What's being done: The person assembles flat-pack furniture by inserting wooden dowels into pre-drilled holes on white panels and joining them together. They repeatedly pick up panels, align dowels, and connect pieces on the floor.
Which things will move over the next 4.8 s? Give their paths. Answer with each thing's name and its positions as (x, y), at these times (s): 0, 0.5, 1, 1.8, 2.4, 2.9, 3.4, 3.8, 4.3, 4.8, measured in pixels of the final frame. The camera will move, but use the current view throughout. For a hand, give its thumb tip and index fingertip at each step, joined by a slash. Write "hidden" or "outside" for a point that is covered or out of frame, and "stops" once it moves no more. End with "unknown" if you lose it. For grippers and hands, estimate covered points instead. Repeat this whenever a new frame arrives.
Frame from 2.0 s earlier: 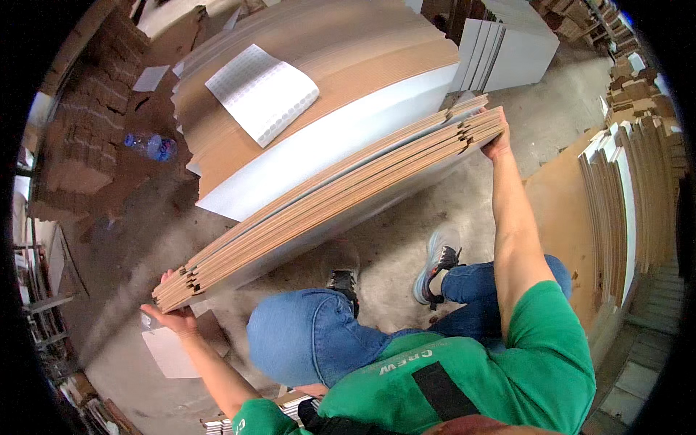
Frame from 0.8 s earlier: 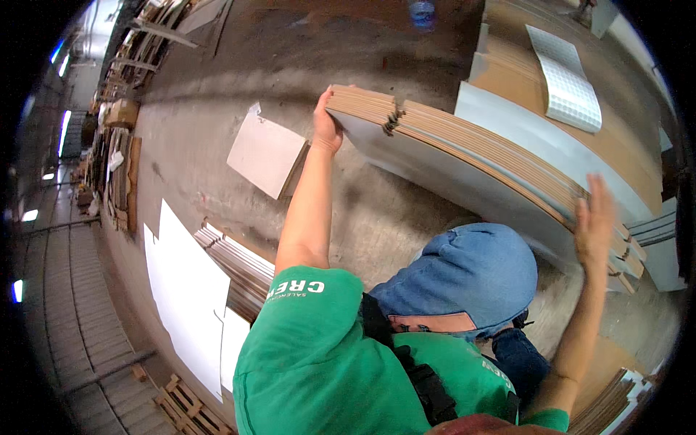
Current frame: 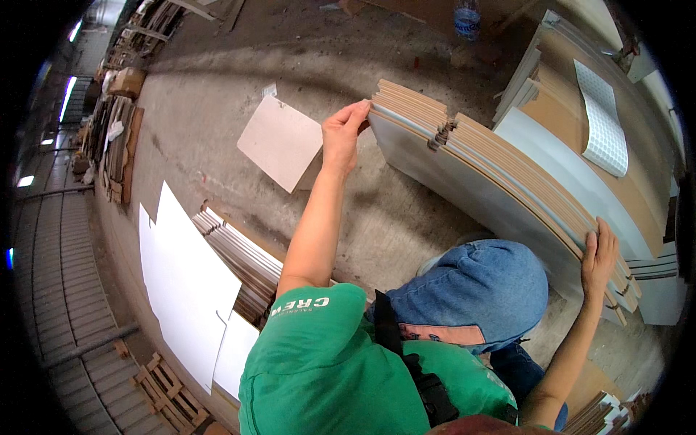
bundle of white cardboard panels: (508, 187) (508, 187) (509, 187) (509, 185) (511, 184) (510, 185) (510, 185) (510, 184) (506, 184) (558, 225)
left hand: (363, 104)/(369, 103) (369, 100)/(372, 98) (365, 100)/(372, 98) (368, 95)/(372, 91) (373, 87)/(376, 91) (374, 89)/(375, 88) (374, 91)/(375, 88) (374, 90)/(375, 90) (371, 91)/(369, 85) (319, 79)/(352, 75)
right hand: (593, 235)/(600, 220) (593, 235)/(600, 219) (592, 234)/(601, 218) (592, 233)/(602, 217) (592, 232)/(601, 217) (591, 233)/(601, 218) (589, 234)/(600, 219) (590, 234)/(601, 218) (588, 235)/(598, 219) (644, 300)/(646, 292)

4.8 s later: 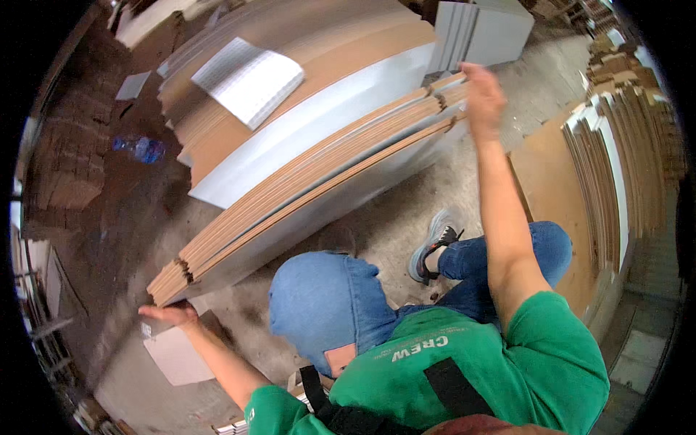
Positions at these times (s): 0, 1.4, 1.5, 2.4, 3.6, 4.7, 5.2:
bundle of white cardboard panels: (315, 187) (369, 115) (371, 112) (486, 83) hidden (649, 198) (633, 190)
left hand: (142, 312)/(152, 280) (146, 284)/(152, 274) (146, 282)/(152, 273) (152, 308)/(157, 300) unknown
right hand: (471, 75)/(464, 68) (453, 104)/(441, 104) (456, 104)/(444, 102) (500, 99)/(487, 105) (614, 353)/(595, 358) (628, 275)/(622, 283) (621, 259)/(617, 269)

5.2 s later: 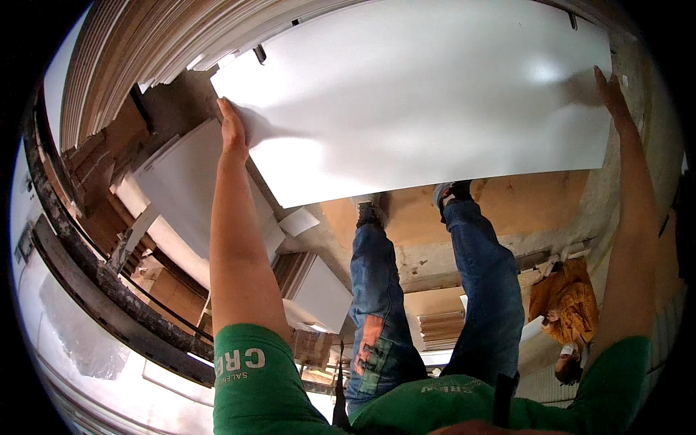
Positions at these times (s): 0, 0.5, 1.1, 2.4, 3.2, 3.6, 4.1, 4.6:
bundle of white cardboard panels: (419, 98) (418, 95) (387, 109) (507, 314) stops
left hand: (220, 101)/(230, 112) (229, 120)/(244, 122) (238, 118)/(251, 126) (275, 227)/(298, 221) (418, 352)/(435, 336) (421, 349)/(437, 332) (454, 353)/(463, 341) (443, 352)/(445, 341)
right hand: (598, 68)/(608, 70) (572, 161)/(576, 158) (534, 142)/(518, 131) (499, 245)/(502, 242) (448, 181)/(472, 167) (357, 199)/(373, 183) (324, 347)/(323, 338) (316, 321)/(313, 316)

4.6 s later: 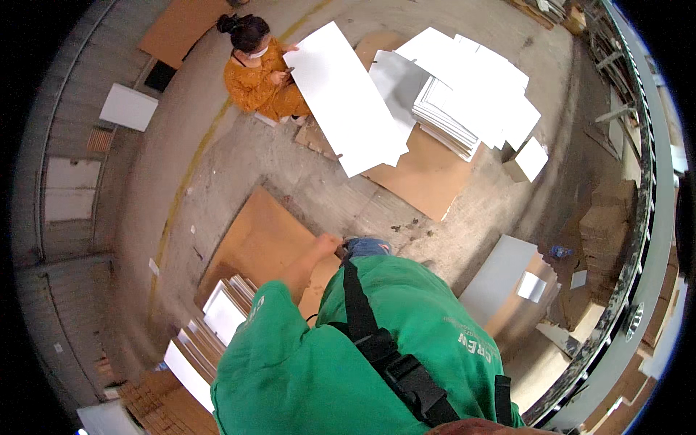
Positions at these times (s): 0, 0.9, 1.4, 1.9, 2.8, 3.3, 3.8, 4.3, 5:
left hand: (344, 240)/(339, 246) (380, 272)/(372, 274) (367, 200)/(363, 206) (383, 229)/(376, 235) (438, 225)/(429, 228) (386, 185)/(379, 190) (398, 192)/(390, 196) (407, 190)/(399, 193) (412, 200)/(404, 205)
right hand: (458, 314)/(458, 316) (486, 280)/(486, 283) (484, 237)/(485, 244) (505, 219)/(506, 222) (517, 212)/(517, 212) (490, 195)/(492, 201) (503, 197)/(503, 202) (508, 206)/(510, 213) (502, 211)/(503, 215)

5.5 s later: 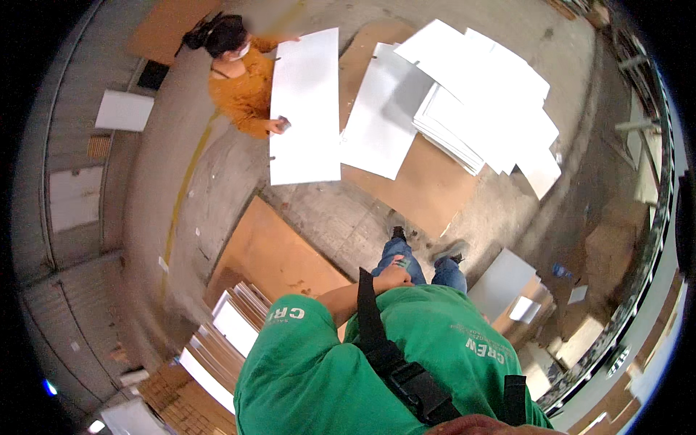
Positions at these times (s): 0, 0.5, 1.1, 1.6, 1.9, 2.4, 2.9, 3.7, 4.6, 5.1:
white sticker sheet: (524, 310) (524, 310) (524, 310) (524, 310) (524, 306) (524, 294) (552, 182) (535, 180) stops
left hand: (409, 285)/(405, 285) (414, 303)/(398, 303) (488, 306)/(477, 299) (516, 267)/(515, 254) (523, 286)/(517, 281) (522, 280)/(523, 277) (550, 177)/(552, 173) (536, 267)/(531, 266) stops
right hand: (470, 311)/(471, 313) (453, 358)/(447, 361) (449, 365)/(439, 364) (504, 313)/(497, 315) (513, 312)/(505, 317) (514, 297)/(516, 295) (495, 296)/(494, 295) (485, 322)/(490, 325) (481, 320)/(488, 324) (478, 320)/(486, 323)

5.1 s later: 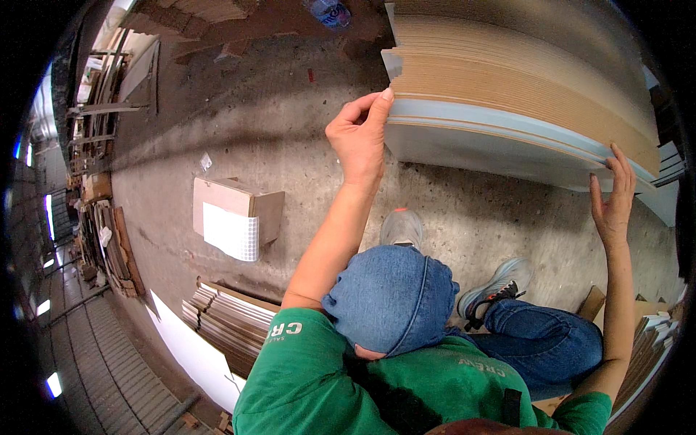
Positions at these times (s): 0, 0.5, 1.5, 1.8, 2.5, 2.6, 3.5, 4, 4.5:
bundle of white cardboard panels: (513, 130) (514, 128) (515, 126) (515, 126) (516, 125) (516, 126) (517, 126) (519, 125) (513, 145)
left hand: (387, 95)/(383, 96) (387, 90)/(388, 90) (387, 82)/(389, 87) (389, 84)/(390, 87) (390, 82)/(393, 83) (389, 84)/(393, 85) (393, 81)/(397, 85) (399, 73)/(402, 78) (394, 87)/(397, 95)
right hand: (601, 178)/(610, 158) (603, 178)/(610, 167) (602, 179)/(610, 167) (602, 179)/(610, 167) (602, 180)/(610, 169) (603, 180)/(611, 170) (601, 180)/(610, 165) (600, 181)/(609, 164) (592, 181)/(601, 143)

